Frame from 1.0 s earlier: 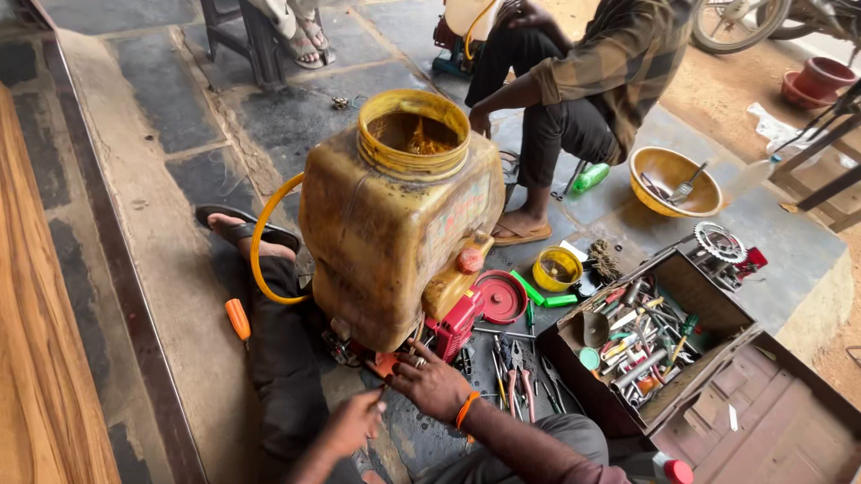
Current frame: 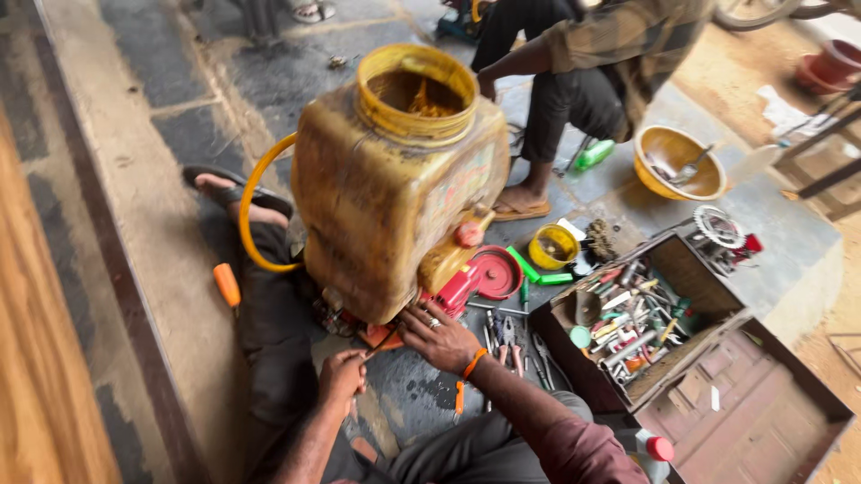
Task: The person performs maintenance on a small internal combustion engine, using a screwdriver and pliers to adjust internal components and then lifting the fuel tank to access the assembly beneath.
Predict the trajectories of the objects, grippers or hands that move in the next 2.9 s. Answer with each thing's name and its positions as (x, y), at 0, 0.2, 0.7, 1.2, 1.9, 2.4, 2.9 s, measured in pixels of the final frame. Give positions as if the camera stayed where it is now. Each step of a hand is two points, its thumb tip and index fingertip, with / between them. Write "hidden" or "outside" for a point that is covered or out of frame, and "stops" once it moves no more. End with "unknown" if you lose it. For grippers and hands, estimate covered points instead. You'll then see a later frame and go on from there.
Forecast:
small yellow fuel tank with red cap: (452, 251) (452, 251) (452, 251) (452, 251) (426, 252) (442, 253) (442, 249)
left hand: (362, 359)/(368, 359) (367, 356)/(379, 360) (364, 333)/(369, 335) (386, 328)/(385, 313) (382, 333)/(389, 332) (374, 325)/(372, 330) (373, 321)/(378, 325)
right hand: (419, 344)/(405, 327) (420, 343)/(401, 322) (408, 339)/(397, 309) (409, 327)/(406, 295) (401, 336)/(397, 302) (402, 351)/(396, 295) (387, 337)/(399, 287)

